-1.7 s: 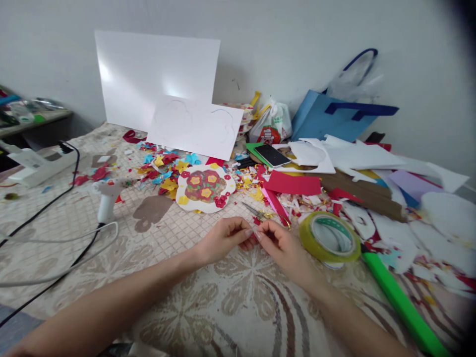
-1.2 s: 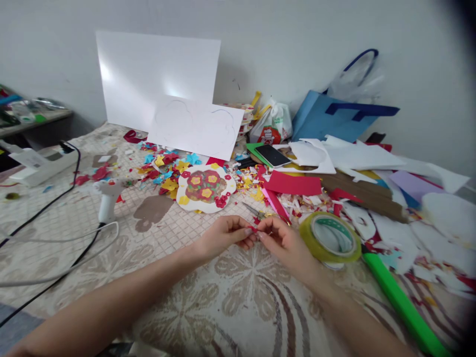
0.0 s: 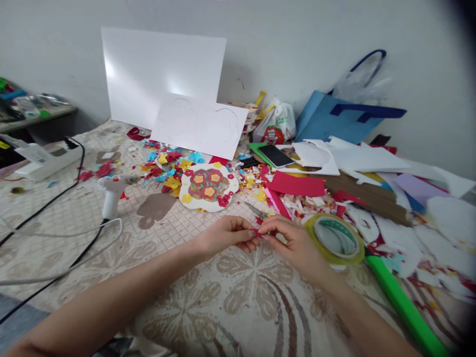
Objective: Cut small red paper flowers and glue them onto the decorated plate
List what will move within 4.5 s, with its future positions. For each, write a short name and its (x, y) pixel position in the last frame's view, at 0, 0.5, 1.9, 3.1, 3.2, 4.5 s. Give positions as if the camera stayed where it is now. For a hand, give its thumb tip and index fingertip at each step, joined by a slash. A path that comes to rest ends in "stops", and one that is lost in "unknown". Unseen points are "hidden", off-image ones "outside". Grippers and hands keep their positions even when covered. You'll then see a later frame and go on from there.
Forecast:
right hand: (268, 235)/(260, 236) (263, 235)/(261, 236) (260, 232)/(259, 238) (260, 231)/(260, 237) (261, 231)/(261, 235) (261, 227)/(261, 230)

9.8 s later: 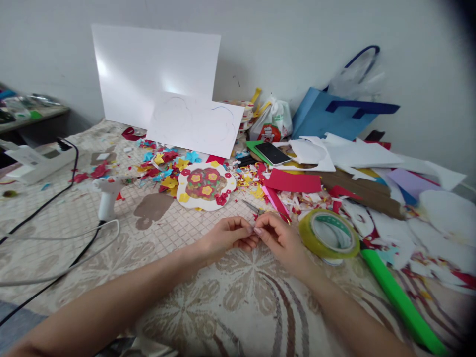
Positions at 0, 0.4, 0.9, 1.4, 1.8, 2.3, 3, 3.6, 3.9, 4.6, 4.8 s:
gold-handled scissors: (260, 212) (260, 212) (260, 212) (260, 212) (260, 212) (260, 212) (260, 212) (265, 208) (272, 211) (273, 214) (274, 214)
right hand: (258, 229)/(257, 232) (258, 228)/(257, 231) (259, 228)/(258, 230) (260, 226)/(258, 229) (258, 224)/(256, 226) (259, 223)/(259, 232) (265, 221)/(264, 231) (277, 217)/(273, 214) (262, 226)/(262, 224) (259, 228)/(259, 231) (259, 228)/(259, 230)

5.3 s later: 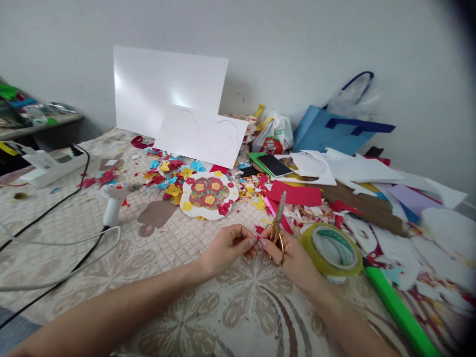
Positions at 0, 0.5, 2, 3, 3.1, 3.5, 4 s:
small red paper piece: (258, 239) (257, 237) (248, 225) (248, 232) stops
gold-handled scissors: (277, 227) (278, 224) (263, 248) (262, 257) stops
left hand: (260, 239)/(254, 244) (260, 239)/(253, 242) (250, 224)/(248, 230) (253, 235)/(247, 238) stops
right hand: (261, 240)/(261, 241) (268, 233)/(265, 239) (257, 256)/(268, 270) (256, 268)/(267, 285) (253, 270)/(265, 285) (263, 265)/(270, 284) (257, 267)/(272, 283)

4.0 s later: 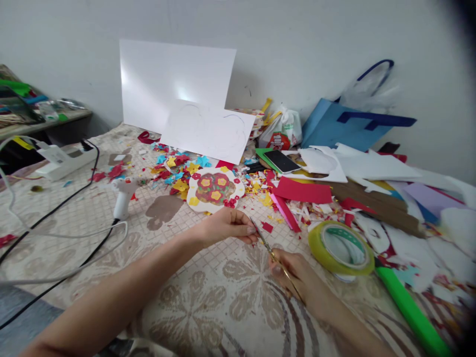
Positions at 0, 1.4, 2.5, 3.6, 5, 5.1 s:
small red paper piece: (256, 229) (255, 231) (264, 239) (255, 223) (253, 228) (253, 228)
gold-handled scissors: (271, 254) (277, 253) (299, 230) (287, 253) (284, 256) (284, 256)
left hand: (258, 232)/(255, 235) (257, 235)/(256, 237) (264, 243)/(261, 244) (256, 223)/(251, 225) stops
right hand: (265, 263)/(280, 279) (271, 266)/(288, 278) (280, 241)/(280, 240) (285, 261)/(297, 276) (281, 268)/(298, 281) (280, 269)/(298, 280)

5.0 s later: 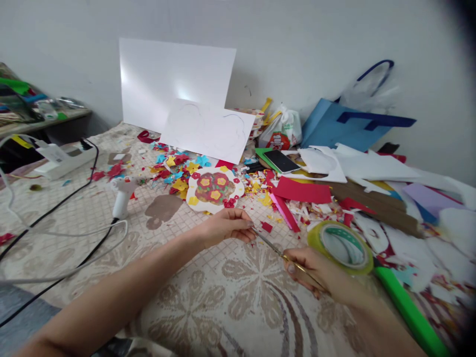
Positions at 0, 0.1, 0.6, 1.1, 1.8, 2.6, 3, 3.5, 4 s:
gold-handled scissors: (283, 256) (283, 256) (278, 254) (278, 254) (277, 249) (280, 243) (281, 244) (278, 252) (278, 251)
left hand: (255, 225)/(251, 227) (255, 224)/(251, 227) (256, 226)/(251, 228) (253, 219)/(248, 225) (253, 222)/(247, 222) (260, 234)/(256, 232) (259, 230)/(257, 230) (253, 219)/(252, 220) (254, 218)/(252, 219)
right hand: (280, 268)/(297, 280) (279, 269)/(297, 279) (273, 265)/(293, 276) (271, 264)/(289, 274) (273, 259)/(284, 273) (278, 247)/(278, 266) (280, 247)/(279, 268) (276, 259)/(283, 277) (275, 257)/(285, 276)

